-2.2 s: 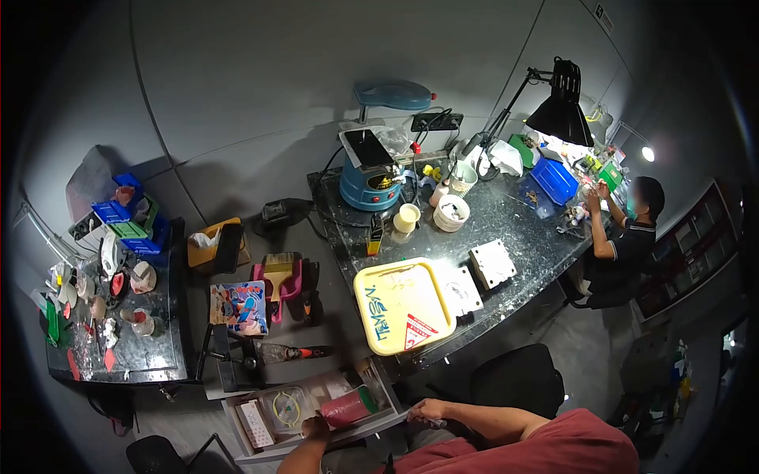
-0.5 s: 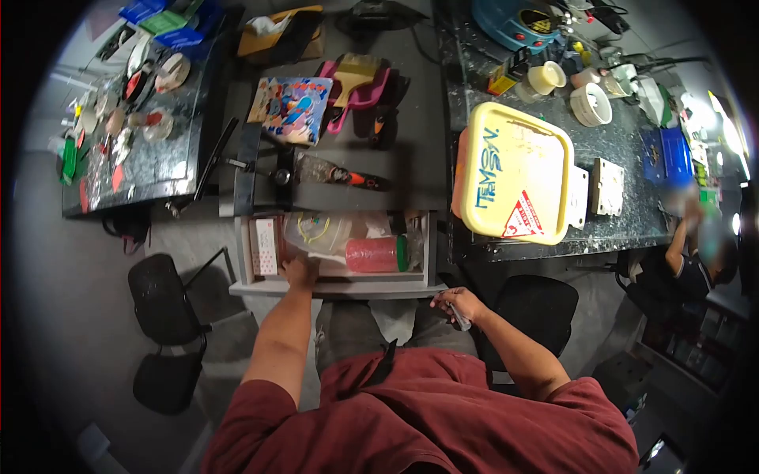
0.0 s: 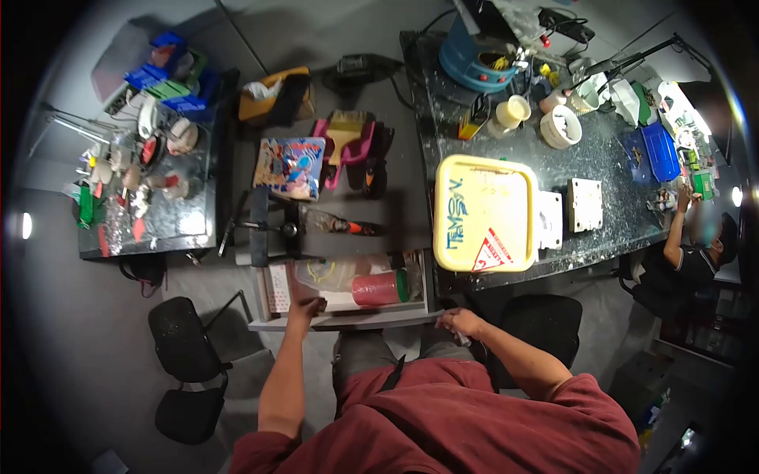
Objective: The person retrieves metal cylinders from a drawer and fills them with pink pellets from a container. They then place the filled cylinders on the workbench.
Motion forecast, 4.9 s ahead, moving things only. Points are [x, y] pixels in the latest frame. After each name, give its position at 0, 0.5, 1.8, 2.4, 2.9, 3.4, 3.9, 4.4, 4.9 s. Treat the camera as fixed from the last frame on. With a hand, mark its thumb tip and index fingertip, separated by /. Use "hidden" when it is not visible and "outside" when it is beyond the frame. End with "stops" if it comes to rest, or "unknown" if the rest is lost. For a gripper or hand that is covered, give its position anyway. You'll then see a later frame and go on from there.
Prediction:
metal cylinder tube: [460, 337] [441, 328] hidden hidden hidden hidden [555, 205] [584, 200] [731, 301]
small metal cap: hidden [340, 331] [260, 256] hidden hidden hidden hidden hidden hidden
left hand: [316, 299]/[321, 302] [329, 325]/[342, 324] [184, 120]/[252, 186] unknown
right hand: [438, 319]/[434, 326] [447, 342]/[431, 340] unknown

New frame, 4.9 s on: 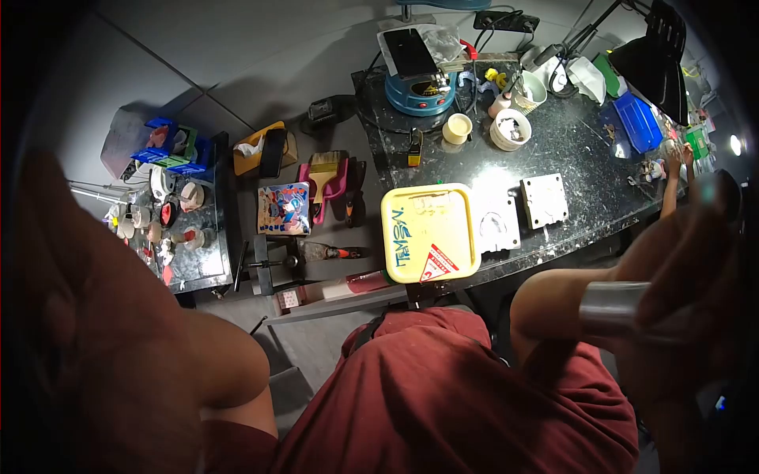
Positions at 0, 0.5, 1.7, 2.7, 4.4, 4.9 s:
metal cylinder tube: [623, 308] [650, 273] hidden hidden [554, 236] [449, 257]
yellow container lid: [431, 233] [431, 233] [430, 233] [440, 217] [469, 228] [352, 231]
left hand: [106, 345]/[60, 234] [108, 404]/[80, 319] [394, 251]/[387, 262] [392, 243]/[402, 250] [417, 299]/[410, 278] [294, 244]/[305, 232]
right hand: [670, 248]/[656, 147] [702, 234]/[691, 189] [457, 216]/[477, 213] [472, 186]/[479, 176] [529, 198]/[516, 196] [407, 222]/[395, 226]

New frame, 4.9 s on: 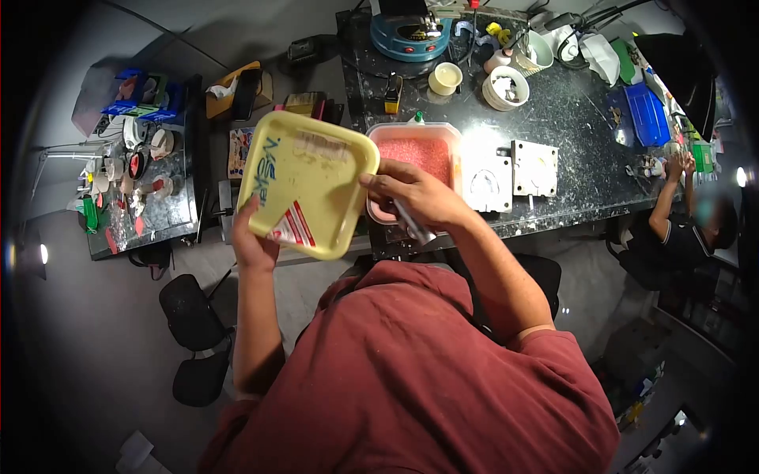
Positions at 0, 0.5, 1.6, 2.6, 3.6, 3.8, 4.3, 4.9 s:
metal cylinder tube: [413, 222] [476, 192] [409, 170] [354, 191] [358, 195] [358, 195] [366, 192] [378, 178]
small metal cap: hidden hidden hidden [407, 155] [398, 154] [391, 168] [387, 186] [395, 174]
yellow container lid: [308, 185] [339, 89] [380, 90] stops
left hand: [249, 196]/[263, 182] [314, 104]/[313, 100] [359, 120]/[354, 138] [370, 199]/[354, 180] [363, 207]/[363, 188] [363, 206]/[363, 187] [375, 201]/[368, 179] [385, 189]/[378, 167]
right hand: [368, 179]/[357, 181] [463, 160]/[446, 136] [425, 150]/[416, 140] [397, 163]/[397, 152] [402, 153]/[403, 145] [388, 171]/[389, 168] [405, 182]/[397, 178] [399, 179]/[407, 176]

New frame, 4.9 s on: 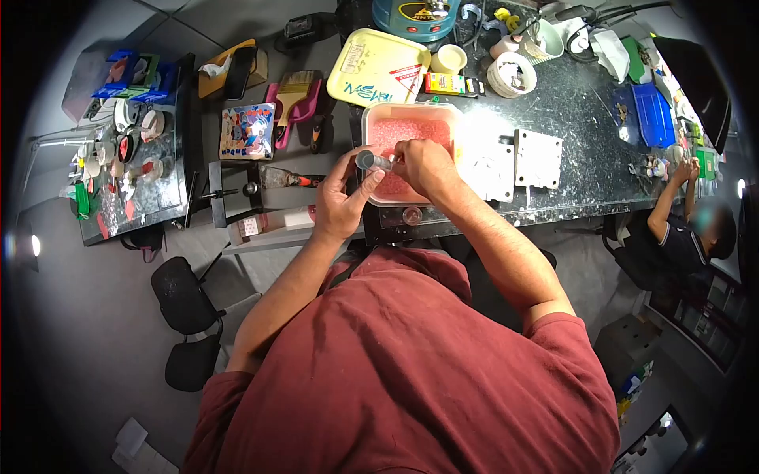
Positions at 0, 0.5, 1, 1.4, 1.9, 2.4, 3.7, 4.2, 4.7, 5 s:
metal cylinder tube: [375, 161] [370, 163] [359, 162] [390, 162] [389, 162] [376, 156] [379, 156] [384, 156] [399, 161] [396, 163]
small metal cap: [393, 158] [398, 160] [404, 162] [418, 139] [423, 131] hidden [422, 156] [424, 152] [426, 149] [408, 152]
left hand: [381, 173]/[375, 150] [375, 175]/[371, 152] [369, 172]/[365, 147] [396, 174]/[392, 148] [399, 173]/[394, 150] [383, 167]/[376, 145] [394, 166]/[386, 143] [394, 164]/[385, 142] [401, 172]/[400, 147] [406, 171]/[401, 146]
right hand: [397, 163]/[405, 160] [394, 165]/[398, 163] [404, 167]/[405, 168] [430, 140]/[423, 143] [426, 150]/[426, 133] [389, 185]/[393, 180] [425, 156]/[430, 154] [391, 189]/[396, 188] [434, 148]/[429, 153] [419, 162]/[419, 146]

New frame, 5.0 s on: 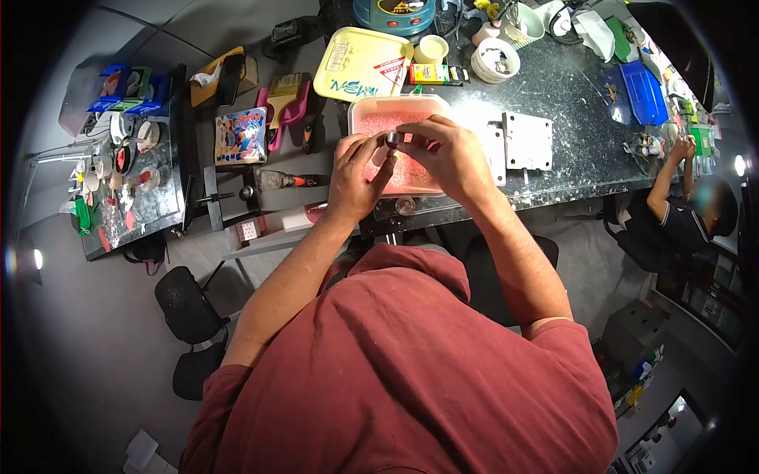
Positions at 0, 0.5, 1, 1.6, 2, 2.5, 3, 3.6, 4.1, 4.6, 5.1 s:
metal cylinder tube: [383, 152] [367, 147] [364, 142] [381, 143] [378, 145] [378, 146] [378, 147] [379, 149] [377, 147] [369, 156] [369, 158]
small metal cap: [393, 139] [390, 126] [391, 126] [394, 126] [396, 121] [416, 129] [413, 131] [413, 138] [410, 136] [406, 140] [402, 143]
left hand: [393, 159]/[387, 135] [378, 152]/[366, 131] [376, 150]/[366, 128] [388, 154]/[381, 133] [386, 155]/[378, 134] [385, 156]/[379, 134] [386, 156]/[379, 134] [386, 159]/[382, 136] [387, 158]/[379, 134] [375, 163]/[369, 140] [377, 167]/[372, 144]
right hand: [404, 148]/[404, 133] [393, 125]/[399, 124] [384, 173]/[389, 174] [400, 138]/[403, 129] [404, 137]/[405, 122] [416, 132]/[418, 123] [416, 134]/[410, 123] [414, 135]/[406, 124] [412, 135]/[406, 132] [410, 137]/[399, 130] [409, 146]/[396, 140]

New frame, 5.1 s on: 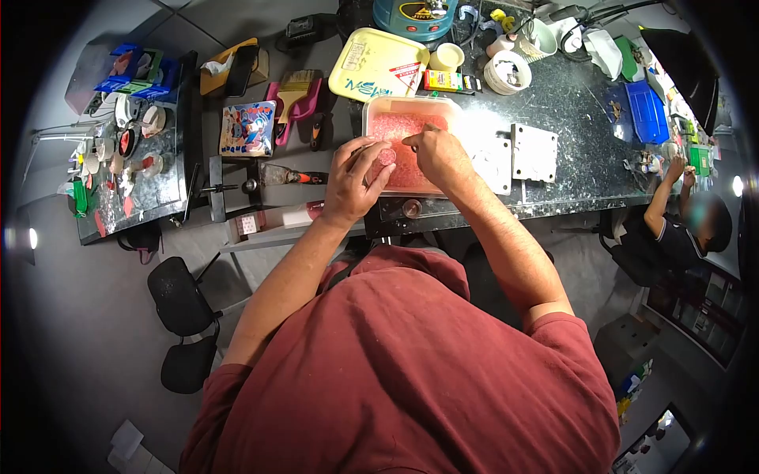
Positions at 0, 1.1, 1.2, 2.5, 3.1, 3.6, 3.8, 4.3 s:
metal cylinder tube: [383, 159] [381, 158] [380, 158] [387, 153] [382, 162] [374, 137] [380, 126] [383, 128]
small metal cap: [414, 147] [412, 142] [412, 144] [397, 141] [408, 137] [420, 139] [425, 140] [414, 142]
left hand: [390, 169]/[387, 145] [388, 167]/[384, 145] [388, 167]/[385, 145] [397, 163]/[390, 144] [393, 167]/[387, 146] [386, 154]/[373, 127] [393, 148]/[378, 113] [393, 145]/[383, 110]
right hand: [421, 150]/[408, 143] [417, 141]/[410, 136] [415, 148]/[411, 142] [406, 147]/[408, 141] [411, 140]/[421, 132] [418, 141]/[419, 130] [417, 141]/[417, 134] [416, 143]/[410, 140]

